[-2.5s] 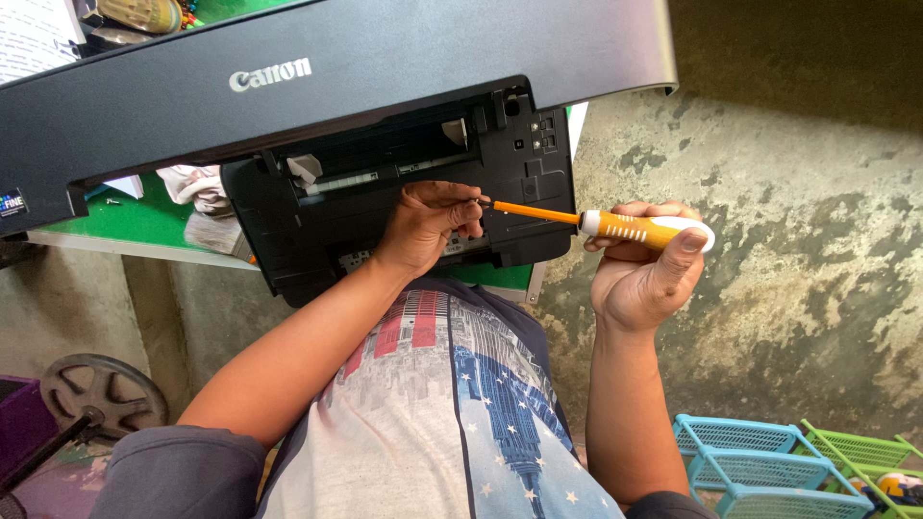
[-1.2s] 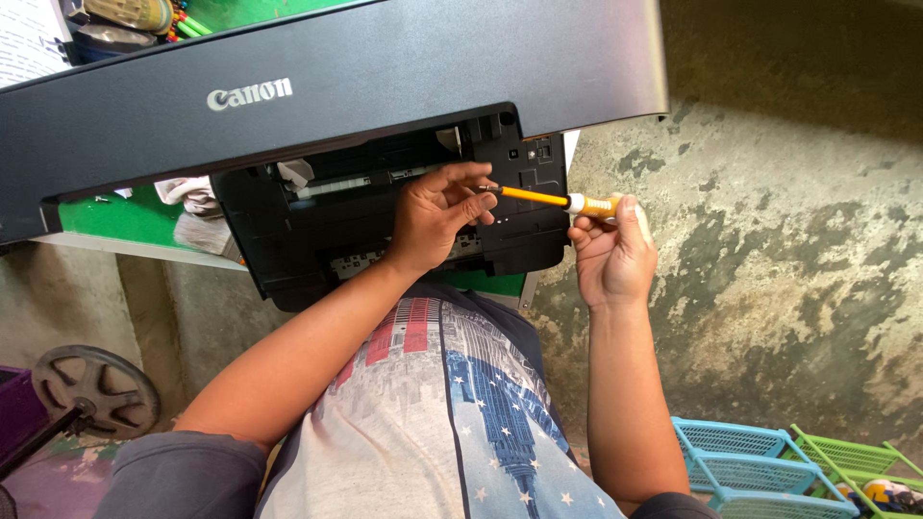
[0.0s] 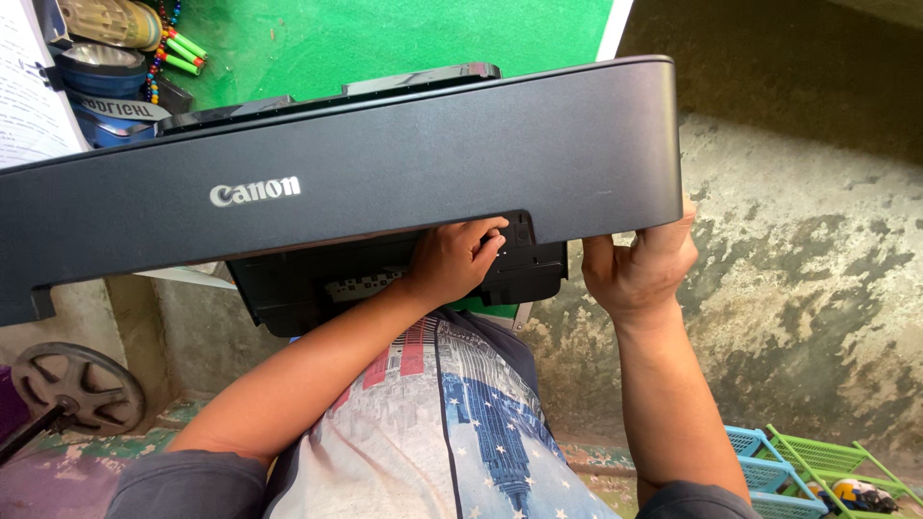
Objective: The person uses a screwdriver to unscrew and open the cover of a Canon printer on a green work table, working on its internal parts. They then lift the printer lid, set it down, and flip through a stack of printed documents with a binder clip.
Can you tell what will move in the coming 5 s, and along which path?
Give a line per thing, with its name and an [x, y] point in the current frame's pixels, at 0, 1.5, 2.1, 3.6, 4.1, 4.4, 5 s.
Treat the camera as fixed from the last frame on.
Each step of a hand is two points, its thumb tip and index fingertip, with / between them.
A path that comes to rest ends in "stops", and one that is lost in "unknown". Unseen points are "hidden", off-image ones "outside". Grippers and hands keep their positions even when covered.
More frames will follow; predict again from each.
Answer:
right hand: [588, 201]/[635, 186] [542, 197]/[546, 191] [537, 203]/[550, 206] [531, 216]/[535, 196] [516, 203]/[537, 201] [529, 203]/[534, 195] [518, 217]/[521, 215]

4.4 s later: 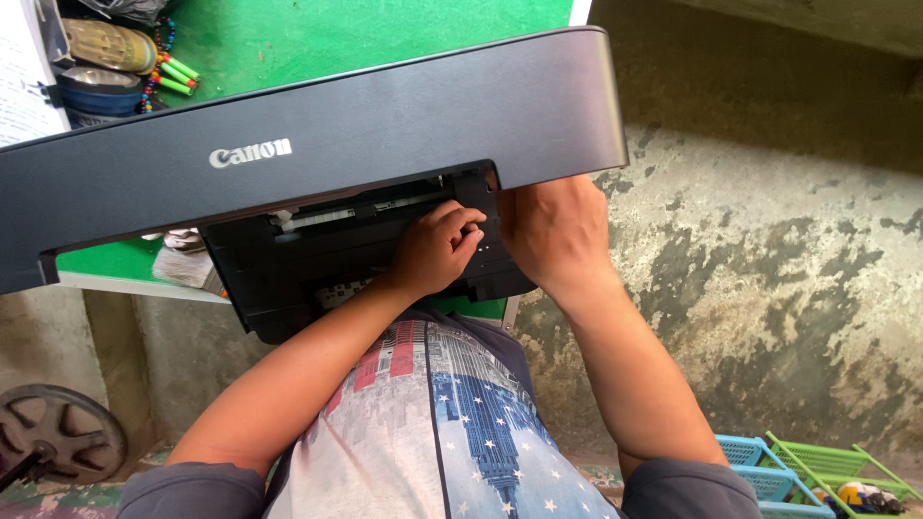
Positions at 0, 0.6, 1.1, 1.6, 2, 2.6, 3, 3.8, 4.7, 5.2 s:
right hand: [503, 185]/[507, 177] [494, 197]/[497, 196] [482, 195]/[495, 195] [489, 211]/[492, 176] [479, 186]/[497, 193] [499, 189]/[487, 173] [489, 204]/[484, 164] [483, 188]/[487, 173] [479, 178]/[485, 169] [499, 185]/[496, 171]

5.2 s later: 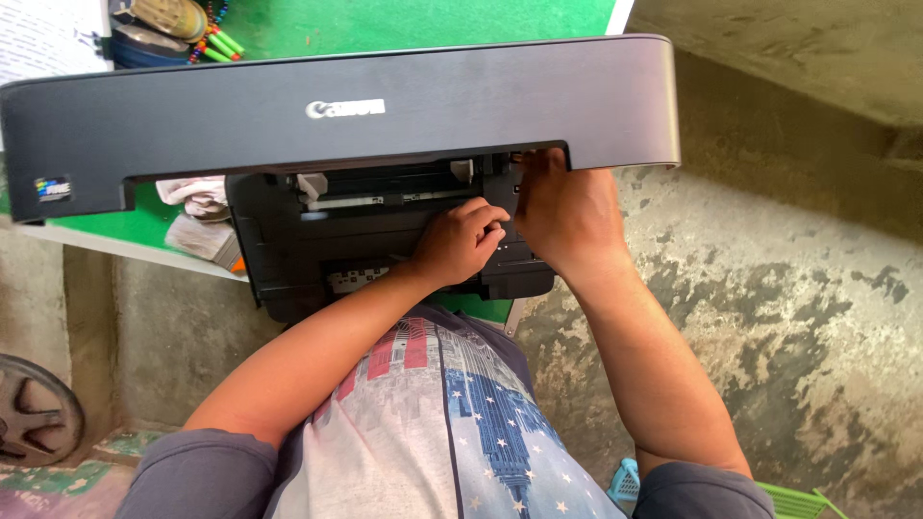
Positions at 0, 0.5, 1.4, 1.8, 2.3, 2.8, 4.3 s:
orange and white screwdriver: hidden hidden [544, 201] [484, 272] [365, 282] [348, 278] [307, 319]
small metal screw: hidden hidden [8, 275] [8, 275] [48, 242] hidden [40, 359]
left hand: [501, 233]/[504, 220] [499, 239]/[499, 224] [302, 311]/[307, 296] [142, 227]/[128, 229] [151, 206]/[153, 214] [203, 249]/[205, 247] [238, 302]/[227, 245]
right hand: [536, 181]/[534, 168] [522, 171]/[537, 159] [571, 208]/[587, 199] [524, 300]/[533, 263] [407, 287]/[410, 267] [391, 283]/[395, 262] [342, 335]/[358, 312]

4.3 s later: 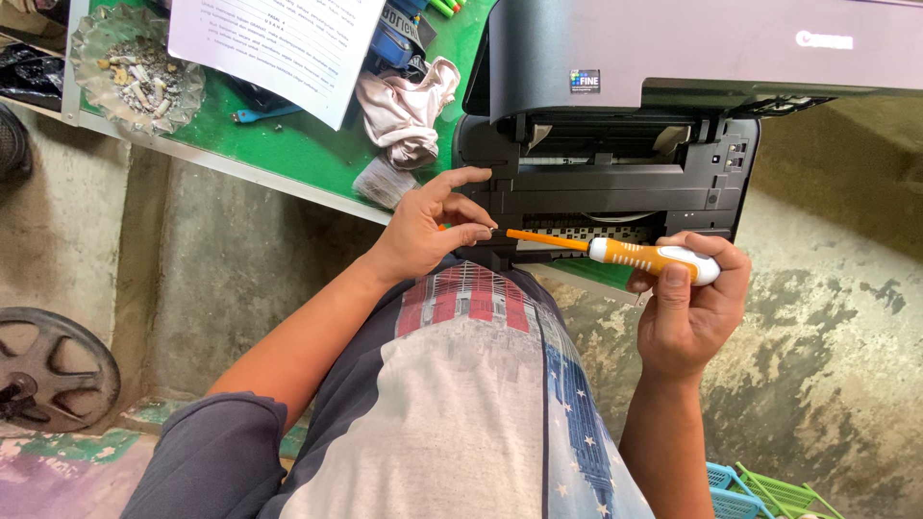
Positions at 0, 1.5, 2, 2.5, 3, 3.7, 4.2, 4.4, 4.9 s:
orange and white screwdriver: [609, 251] [605, 182] [606, 145] hidden hidden hidden hidden hidden hidden
small metal screw: [493, 226] [521, 142] hidden hidden hidden hidden hidden hidden hidden
left hand: [483, 232]/[488, 173] [480, 191]/[473, 147] [481, 191]/[474, 148] [485, 189]/[478, 146] stops
right hand: [678, 264]/[689, 246] [626, 186]/[666, 170] [575, 135]/[615, 108] [552, 136]/[567, 143] [544, 134]/[556, 142] [551, 151]/[558, 141] [554, 147]/[557, 130] [551, 150]/[558, 131] [547, 136]/[546, 119]

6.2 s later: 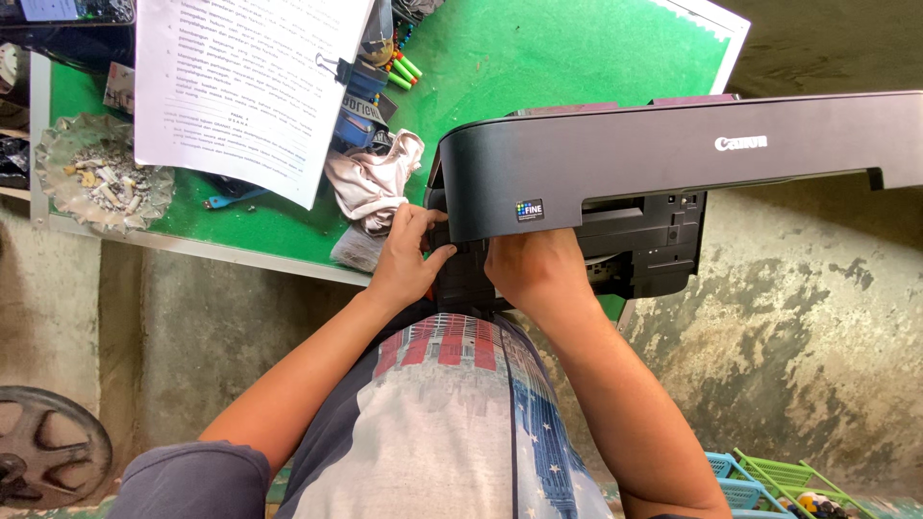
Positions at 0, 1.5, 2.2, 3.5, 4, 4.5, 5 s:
left hand: [452, 251]/[444, 216] [450, 252]/[441, 216] [483, 218]/[484, 206] [485, 217]/[479, 204] [479, 222]/[475, 207] [473, 217]/[472, 207] [469, 212]/[472, 194]
right hand: [501, 226]/[494, 214] [499, 239]/[502, 231] [467, 232]/[508, 208] [477, 234]/[489, 214] [472, 228]/[502, 205] [467, 229]/[494, 205] [481, 242]/[472, 205]

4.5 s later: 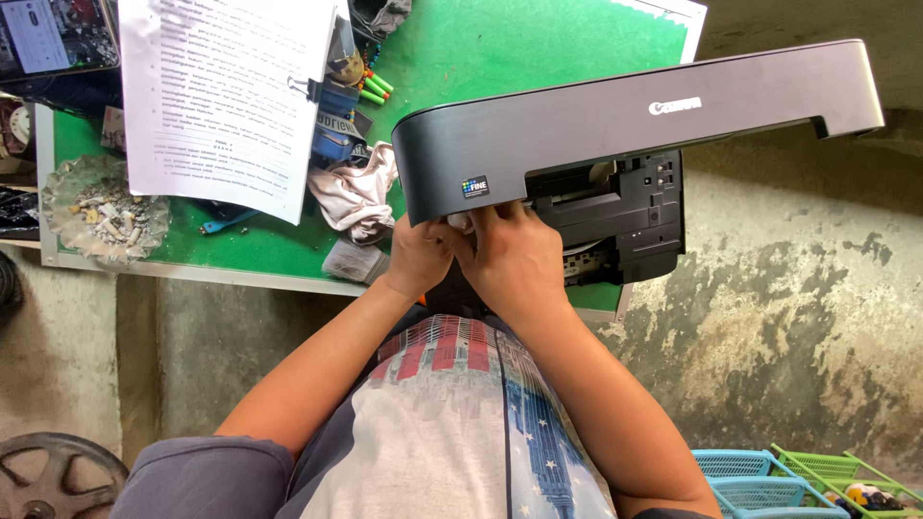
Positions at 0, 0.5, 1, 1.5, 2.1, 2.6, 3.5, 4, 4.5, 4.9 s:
orange and white screwdriver: [459, 221] [459, 219] [459, 217] hidden hidden hidden hidden hidden [508, 248] [489, 274]
left hand: [459, 221]/[457, 211] [456, 217]/[457, 199] [455, 224]/[455, 200] [456, 223]/[455, 200] [447, 221]/[419, 186] [449, 226]/[424, 202] [448, 224]/[424, 202] [448, 222]/[425, 198] [297, 227]/[282, 217] [278, 204]/[267, 199]
right hand: [448, 230]/[472, 205] [461, 240]/[447, 205] [447, 233]/[460, 212] [462, 241]/[444, 199] [478, 230]/[466, 185] [468, 218]/[481, 198] [467, 211]/[473, 189] [462, 208]/[462, 186] [545, 258]/[552, 243] [533, 285]/[532, 272]

